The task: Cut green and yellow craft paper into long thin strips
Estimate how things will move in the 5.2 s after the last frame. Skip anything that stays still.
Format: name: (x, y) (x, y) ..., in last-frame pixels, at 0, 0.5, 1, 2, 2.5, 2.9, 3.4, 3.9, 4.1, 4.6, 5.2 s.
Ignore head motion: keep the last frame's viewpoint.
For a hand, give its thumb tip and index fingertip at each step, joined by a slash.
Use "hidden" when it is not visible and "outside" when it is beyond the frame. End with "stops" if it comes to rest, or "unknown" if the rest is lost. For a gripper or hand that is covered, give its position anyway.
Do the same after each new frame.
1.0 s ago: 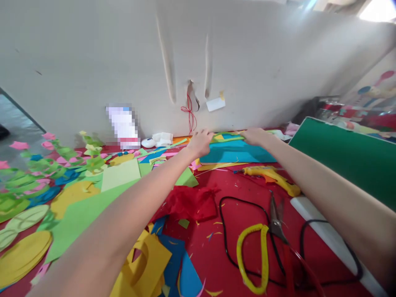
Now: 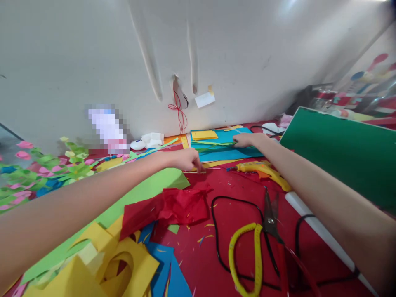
bundle of thin green paper strips: (223, 146) (221, 148) (224, 147) (222, 149) (207, 150) (220, 156) stops
bunch of yellow paper sheets: (71, 282) (71, 282) (71, 282) (71, 282) (71, 282) (71, 282) (71, 282) outside outside outside (192, 272)
left hand: (196, 170)/(197, 175) (198, 175)/(217, 168) (219, 168)/(218, 164) (189, 167)/(186, 165) (164, 170)/(161, 169) outside unknown
right hand: (234, 147)/(235, 145) (236, 147)/(236, 145) (235, 148)/(236, 145) (237, 147)/(236, 144) (213, 149)/(214, 145) (178, 203)/(178, 202) outside outside outside outside (183, 292)/(186, 262)

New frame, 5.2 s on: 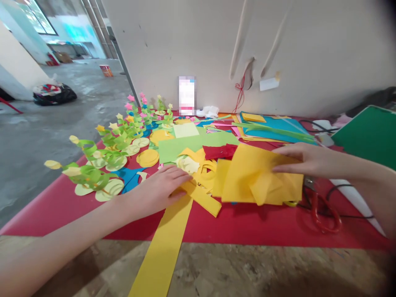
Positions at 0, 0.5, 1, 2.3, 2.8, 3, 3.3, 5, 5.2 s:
bunch of yellow paper sheets: (260, 177) (220, 230) (216, 238) (228, 250) (231, 247) (243, 232) (266, 202) hidden (225, 217)
long yellow paper strip: (167, 235) (167, 234) (162, 243) (133, 263) (158, 242) (167, 235) (187, 162) hidden hidden
left hand: (184, 191)/(193, 181) (189, 191)/(186, 190) (196, 201)/(193, 204) (175, 199)/(194, 176) unknown
right hand: (272, 168)/(264, 166) (254, 205)/(241, 211) (253, 215)/(236, 218) (255, 218)/(248, 228) (257, 221)/(249, 232) unknown

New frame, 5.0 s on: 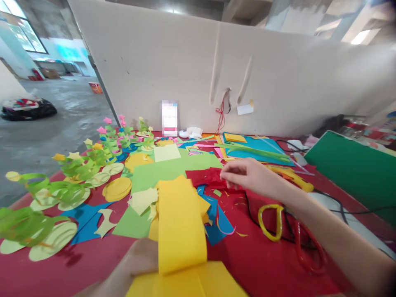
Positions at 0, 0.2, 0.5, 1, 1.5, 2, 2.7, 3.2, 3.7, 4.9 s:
bunch of yellow paper sheets: hidden (195, 279) (183, 274) (196, 277) (173, 230) (179, 243) (193, 272) (202, 225) (142, 222) (196, 250)
long green paper sheet: (173, 168) (173, 168) (173, 168) (162, 158) (202, 150) (181, 227) (196, 246) (209, 263) (180, 239) (231, 260)
pale yellow-green paper sheet: (167, 153) (167, 153) (167, 153) (167, 153) (167, 153) (167, 153) (170, 162) (191, 119) hidden hidden
right hand: (223, 176)/(224, 184) (198, 161)/(194, 162) (179, 164)/(179, 160) (177, 145)/(178, 143) (209, 138)/(203, 139) (188, 200)/(190, 205) (174, 155)/(176, 155) (195, 108)/(194, 109) unknown

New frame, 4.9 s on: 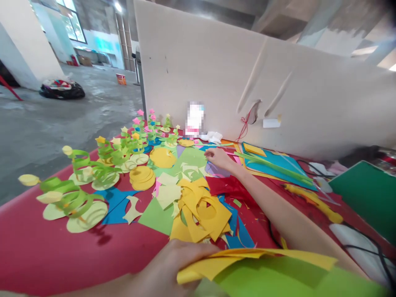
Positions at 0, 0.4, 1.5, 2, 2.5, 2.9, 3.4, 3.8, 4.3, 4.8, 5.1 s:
bunch of yellow paper sheets: (235, 259) (229, 253) (239, 219) (179, 213) (176, 212) (174, 212) (172, 245) (177, 222) (183, 200) (180, 200) (181, 203)
long green paper sheet: (272, 279) (282, 271) (253, 229) (212, 163) (207, 156) (188, 171) outside outside outside outside outside
pale yellow-green paper sheet: hidden hidden (224, 280) (215, 242) (209, 241) (212, 271) (215, 285) (230, 281) (248, 277) (247, 277) (250, 286)
long green paper sheet: (176, 177) (177, 174) (266, 84) (326, 63) (291, 131) (250, 213) (228, 221) (242, 264) (230, 252) (231, 248) (233, 243)
left hand: (217, 272)/(237, 257) (215, 269)/(233, 259) (208, 253)/(211, 247) (205, 222)/(204, 214) (204, 213)/(202, 206) (197, 218)/(198, 201) (201, 222)/(203, 203) (209, 244)/(207, 237) (207, 229)/(206, 219) (206, 225)/(204, 218) (207, 229)/(205, 224)
right hand: (205, 156)/(205, 155) (202, 152)/(202, 151) (298, 69)/(291, 75) (378, 56)/outside unknown

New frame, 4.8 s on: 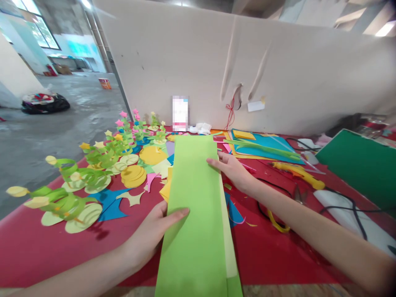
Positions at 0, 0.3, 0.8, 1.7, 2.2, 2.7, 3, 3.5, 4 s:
bunch of yellow paper sheets: (166, 190) (167, 192) (165, 195) (236, 217) (245, 228) (247, 230) (246, 227) (243, 228) (242, 228)
long green paper sheet: (233, 286) (234, 293) (252, 266) (278, 227) (285, 232) (291, 242) (287, 244) stops
pale yellow-green paper sheet: (228, 243) (230, 249) (226, 250) (226, 256) hidden hidden hidden hidden hidden
long green paper sheet: (195, 216) (196, 211) (196, 215) (201, 258) (200, 251) (203, 259) stops
purple paper sheet: (170, 148) (170, 148) (170, 148) (170, 148) (195, 154) (200, 153) (205, 151) (210, 141) (208, 100)
crumpled red paper: (223, 173) (223, 173) (223, 173) (223, 173) (223, 173) (226, 177) (230, 181) (225, 200) (219, 198)
left hand: (191, 207)/(191, 202) (192, 210)/(192, 207) (191, 211)/(188, 214) (190, 233)/(195, 220) (189, 240)/(201, 227) (188, 240)/(202, 226) (188, 237)/(203, 224) (189, 238)/(204, 226) (194, 239)/(203, 227)
right hand: (207, 159)/(206, 158) (210, 163)/(210, 154) (217, 156)/(214, 165) (214, 143)/(214, 146) (201, 146)/(201, 148) unknown

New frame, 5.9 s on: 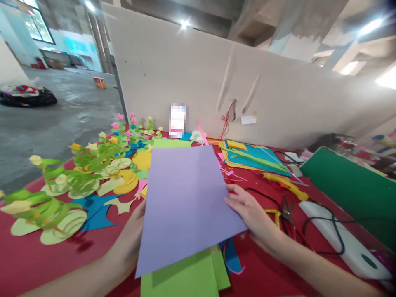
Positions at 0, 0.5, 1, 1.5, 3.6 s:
bunch of yellow paper sheets: (144, 192) (144, 194) (151, 192) (145, 194) (188, 195)
long green paper sheet: (179, 279) (183, 283) (194, 283) (177, 153) (187, 229)
purple paper sheet: (186, 206) (187, 212) (186, 225) (186, 222) (205, 213)
mint green paper sheet: (236, 168) (236, 168) (197, 166) (205, 158) hidden
blue paper strip: (186, 137) (186, 137) (186, 137) hidden (179, 144)
left hand: (174, 212)/(169, 202) (169, 201)/(168, 196) (176, 213)/(171, 203) (170, 209)/(165, 200) (176, 232)/(187, 208)
right hand: (225, 196)/(221, 191) (225, 199)/(219, 196) (218, 173)/(217, 174) (207, 150)/(209, 151) (183, 135)/(184, 136)

